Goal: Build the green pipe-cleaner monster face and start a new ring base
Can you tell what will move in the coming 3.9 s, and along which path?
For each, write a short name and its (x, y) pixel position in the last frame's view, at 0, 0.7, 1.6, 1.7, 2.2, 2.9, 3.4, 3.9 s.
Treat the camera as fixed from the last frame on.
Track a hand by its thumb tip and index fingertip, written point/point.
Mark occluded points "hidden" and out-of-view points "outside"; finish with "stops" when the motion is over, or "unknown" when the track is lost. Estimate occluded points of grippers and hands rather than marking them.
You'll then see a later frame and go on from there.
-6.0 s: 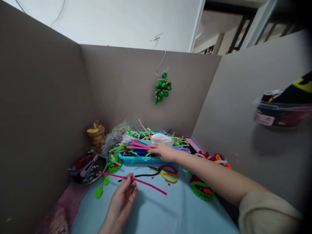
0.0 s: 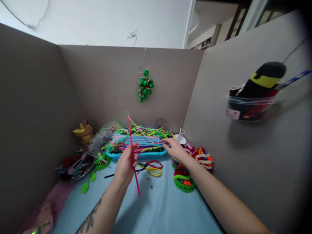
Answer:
hot pink pipe cleaner: (133, 158) (110, 173) (123, 173) (123, 174) (132, 171) stops
light blue pipe cleaner: hidden hidden hidden hidden hidden (121, 169) (142, 178) (142, 180)
left hand: (133, 146)/(136, 145) (108, 169)/(106, 166) (123, 173)/(120, 170) (124, 172)/(121, 169) (124, 172)/(126, 165) (112, 168)/(116, 167) (135, 176)/(139, 175) (127, 170)/(129, 171)
right hand: (164, 144)/(161, 141) (144, 137)/(141, 133) (139, 136)/(137, 134) (138, 136)/(136, 135) (145, 128)/(143, 129) (127, 173)/(126, 174) (151, 177)/(150, 174) (161, 169)/(161, 171)

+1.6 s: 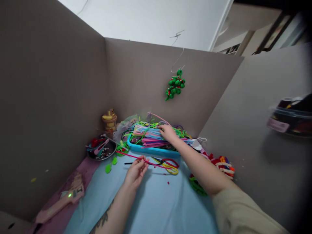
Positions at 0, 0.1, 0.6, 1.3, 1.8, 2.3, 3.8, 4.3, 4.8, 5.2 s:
hot pink pipe cleaner: (145, 161) (145, 162) (155, 161) stops
light blue pipe cleaner: hidden hidden hidden (147, 156) (165, 169) (164, 171) (168, 188) stops
left hand: (144, 161)/(142, 157) (144, 161)/(143, 158) (147, 160)/(148, 155) (140, 154)/(142, 154) (160, 165)/(161, 166) (150, 159)/(151, 160) (166, 179)/(168, 177) (166, 178)/(165, 180) (163, 168)/(162, 169) (169, 181)/(166, 175)
right hand: (160, 131)/(157, 129) (158, 131)/(156, 129) (166, 124)/(164, 125) (151, 161)/(149, 162) (175, 169)/(173, 167) (183, 165)/(182, 167) (169, 177)/(170, 178) (168, 181)/(168, 176) (170, 177)/(172, 177) (168, 178)/(171, 179)

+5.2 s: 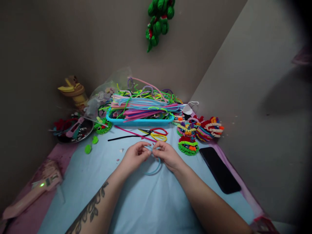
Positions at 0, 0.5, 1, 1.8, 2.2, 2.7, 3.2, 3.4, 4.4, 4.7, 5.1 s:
light blue pipe cleaner: (152, 162) (151, 160) (154, 162) (155, 163) (156, 163) (155, 164) (154, 169) (155, 166) (157, 166) (157, 167) (156, 169)
left hand: (153, 153)/(151, 147) (149, 149)/(150, 147) (152, 152)/(153, 152) (152, 149)/(151, 148) (149, 153)/(153, 147) (148, 153)/(151, 151) (153, 157)/(150, 160) (152, 153)/(152, 155) (150, 153)/(153, 154) (150, 154)/(154, 155) (154, 154)/(151, 157)

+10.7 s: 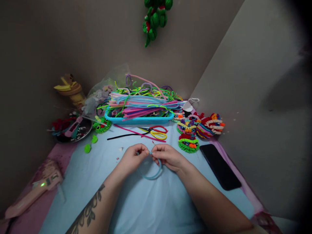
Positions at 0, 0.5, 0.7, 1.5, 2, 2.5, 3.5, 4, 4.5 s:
light blue pipe cleaner: (152, 166) (149, 163) (149, 162) (148, 161) (151, 166) (147, 163) (149, 152) (148, 143) (148, 147)
left hand: (151, 152)/(148, 156) (148, 152)/(145, 156) (148, 150)/(146, 151) (148, 149)/(144, 153) (150, 152)/(150, 157) (148, 152)/(146, 157) (143, 141)/(144, 141) (144, 144)/(143, 148) (142, 141)/(142, 144)
right hand: (151, 154)/(153, 155) (152, 151)/(152, 155) (152, 150)/(151, 153) (151, 152)/(150, 150) (152, 158)/(152, 158) (152, 155)/(152, 158) (156, 143)/(158, 146) (158, 140)/(157, 140) (156, 141)/(158, 145)

